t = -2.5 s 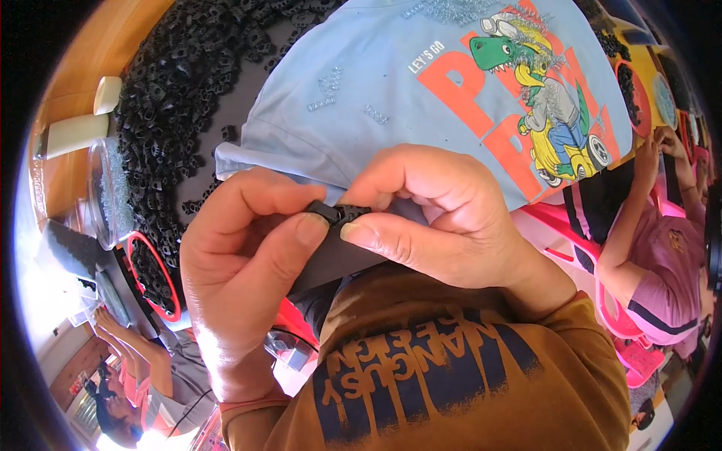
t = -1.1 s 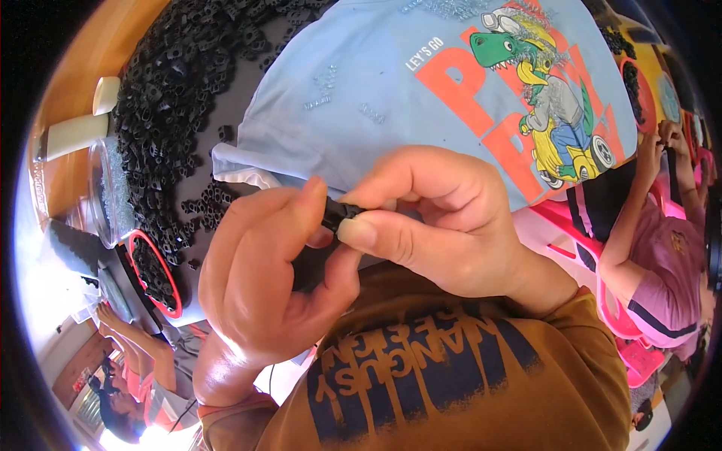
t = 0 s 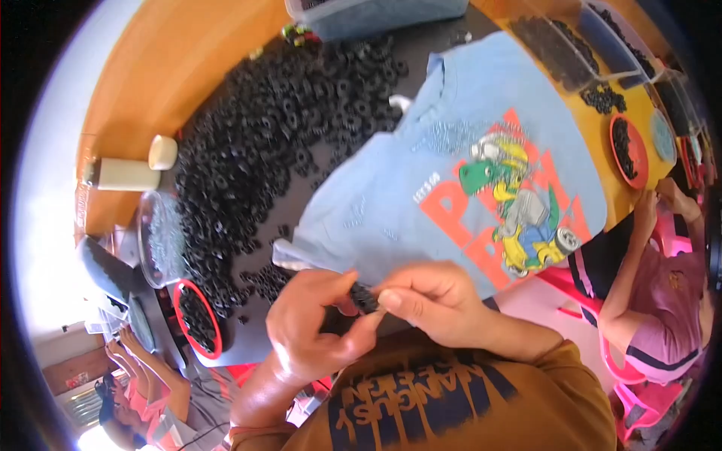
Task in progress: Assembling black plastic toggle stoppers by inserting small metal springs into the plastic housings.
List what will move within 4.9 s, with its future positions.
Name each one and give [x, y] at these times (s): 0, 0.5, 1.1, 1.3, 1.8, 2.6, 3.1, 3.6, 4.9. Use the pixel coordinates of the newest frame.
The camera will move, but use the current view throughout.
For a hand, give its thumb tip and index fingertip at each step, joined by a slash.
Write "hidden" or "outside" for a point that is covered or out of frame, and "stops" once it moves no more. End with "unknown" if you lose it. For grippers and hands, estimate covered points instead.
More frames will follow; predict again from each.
black toggle stopper housing: [364, 299] outside hidden hidden hidden hidden hidden hidden hidden
heap of black toggle housings: [254, 141] [254, 141] [254, 141] [254, 141] [254, 141] [230, 196] [230, 193] [220, 207] [214, 254]
left hand: [366, 301]/[348, 274] outside [248, 307]/[244, 293] [248, 278]/[243, 265] [247, 274]/[241, 258] [280, 258]/[265, 216] [299, 274]/[279, 226] [305, 277]/[284, 234] [292, 321]/[248, 286]
right hand: [385, 304]/[370, 305] [377, 318]/[365, 312] [390, 318]/[377, 306] [395, 309]/[382, 295] [393, 308]/[380, 296] [386, 312]/[376, 302] [385, 320]/[372, 307] [385, 320]/[374, 305] [380, 313]/[372, 294]

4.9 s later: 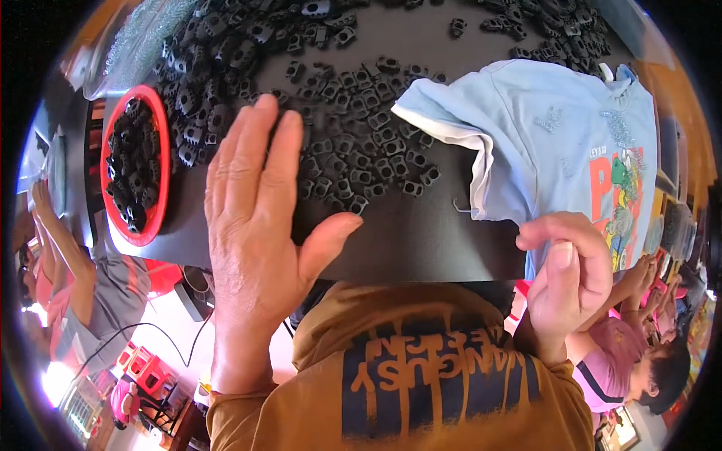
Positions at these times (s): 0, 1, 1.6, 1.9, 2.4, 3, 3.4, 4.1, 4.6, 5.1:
light blue dinosaur T-shirt: [570, 158] [612, 156] [607, 158] [607, 161] [606, 160] [603, 156] [602, 160] [591, 158] [601, 158] [599, 154]
pile of small black plungers: [361, 135] [382, 130] [371, 142] [371, 142] [371, 142] [376, 136] [394, 128] [399, 133] [445, 124] [373, 158]
heap of black toggle housings: [226, 51] [277, 1] [277, 1] [277, 1] [277, 1] [277, 1] [277, 1] [277, 1] [277, 1] outside
left hand: [343, 210]/[286, 116] [381, 203]/[317, 90] [282, 209]/[235, 144] [285, 227]/[229, 165] [265, 244]/[246, 215] [332, 164]/[300, 68] [367, 160]/[341, 53] [389, 169]/[367, 74] [448, 162]/[432, 54] [348, 138]/[318, 45]
right hand: [550, 255]/[548, 227] [550, 127]/[548, 105] [540, 130]/[536, 110] [543, 133]/[540, 109] [544, 141]/[540, 111] [532, 143]/[529, 124] [526, 153]/[523, 138] [516, 153]/[519, 138] [531, 154]/[526, 139] [525, 154]/[522, 139]

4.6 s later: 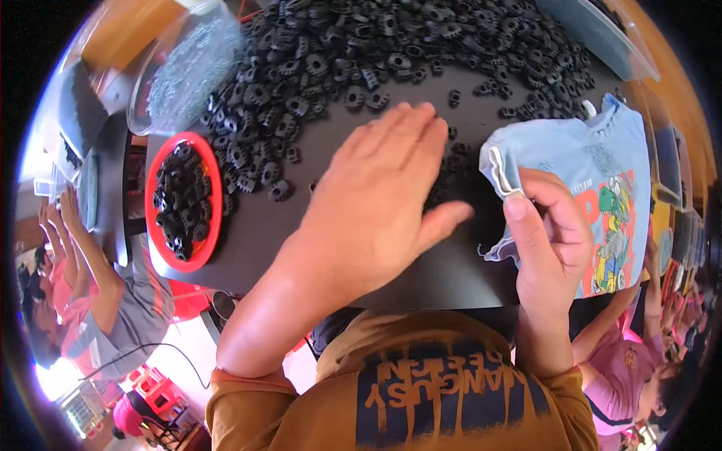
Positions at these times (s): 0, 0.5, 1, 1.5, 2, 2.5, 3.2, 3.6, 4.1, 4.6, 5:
light blue dinosaur T-shirt: [587, 192] [585, 189] [580, 193] [580, 194] [576, 197] [569, 198] [570, 198] [566, 197] [570, 198] [562, 193] [572, 198]
pile of small black plungers: [449, 180] [393, 209] stops
heap of black toggle housings: [310, 65] [312, 63] [312, 63] [308, 65] [310, 61] [323, 60] [340, 44] [320, 63] [323, 44] [349, 23] [338, 63]
left hand: [451, 212]/[436, 126] [374, 194]/[349, 119] [366, 185]/[344, 113] [338, 197]/[303, 137] [357, 196]/[331, 140] [356, 182]/[332, 131] [382, 172]/[373, 106] [330, 204]/[306, 149] [369, 157]/[354, 78] [394, 120]/[395, 51] [308, 201]/[299, 150]
right hand: [512, 202]/[509, 190] [507, 202]/[506, 190] [504, 205]/[505, 192] [503, 204]/[505, 191] [500, 205]/[505, 193] [497, 208]/[501, 196] [489, 214]/[499, 201] [484, 212]/[493, 200] [489, 207]/[494, 199] [483, 215]/[495, 202] [493, 215]/[498, 202]

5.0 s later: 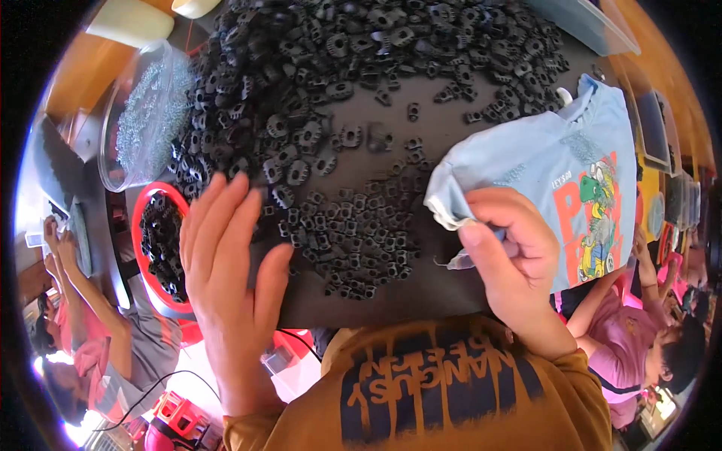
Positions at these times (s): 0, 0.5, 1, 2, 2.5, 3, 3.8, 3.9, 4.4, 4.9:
light blue dinosaur T-shirt: [551, 186] [554, 183] [539, 184] [536, 189] stops
heap of black toggle housings: [282, 90] [247, 141] stops
black toggle stopper housing: hidden hidden hidden [451, 356] [493, 302] [531, 261] [459, 318] [437, 323] [424, 318] [429, 317]
small metal spring: hidden hidden hidden hidden hidden [508, 261] [454, 297] [446, 302] [416, 320] [423, 319]
left hand: [277, 248]/[256, 202] [304, 283]/[297, 275] [295, 190]/[286, 170] [431, 361]/[435, 354] [475, 197]/[485, 179] [488, 268]/[501, 253] [426, 339]/[434, 319] [399, 348]/[407, 333] [292, 277]/[281, 252] [295, 275]/[290, 256]
right hand: [462, 232]/[466, 218] [479, 221]/[476, 213] [450, 273]/[457, 237] [462, 374]/[452, 352] [493, 315]/[494, 294] [531, 280]/[532, 253] [443, 327]/[440, 310] [429, 337]/[425, 318] [421, 331]/[413, 314] [429, 331]/[419, 312]

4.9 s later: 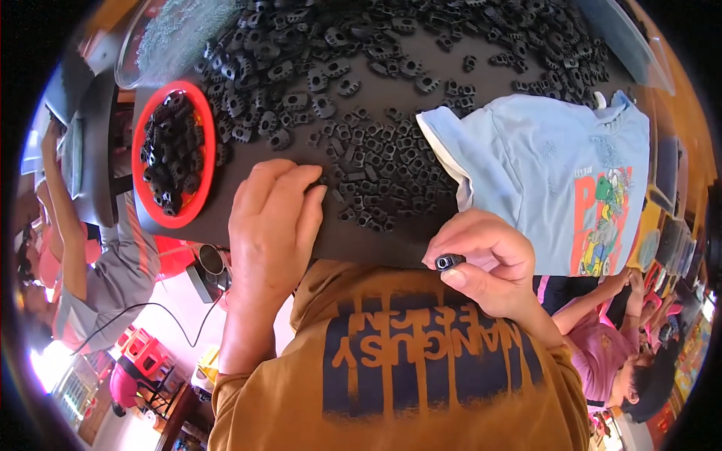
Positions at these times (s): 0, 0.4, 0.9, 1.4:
small black toggle plunger: [322, 182] [432, 256] [440, 260] hidden
left hand: [311, 195]/[312, 172] [402, 265]/[425, 241] [412, 262]/[433, 248] [411, 260]/[440, 248]
right hand: [444, 279]/[441, 253] [449, 275]/[450, 250] [440, 274]/[445, 252] [430, 270]/[438, 255]

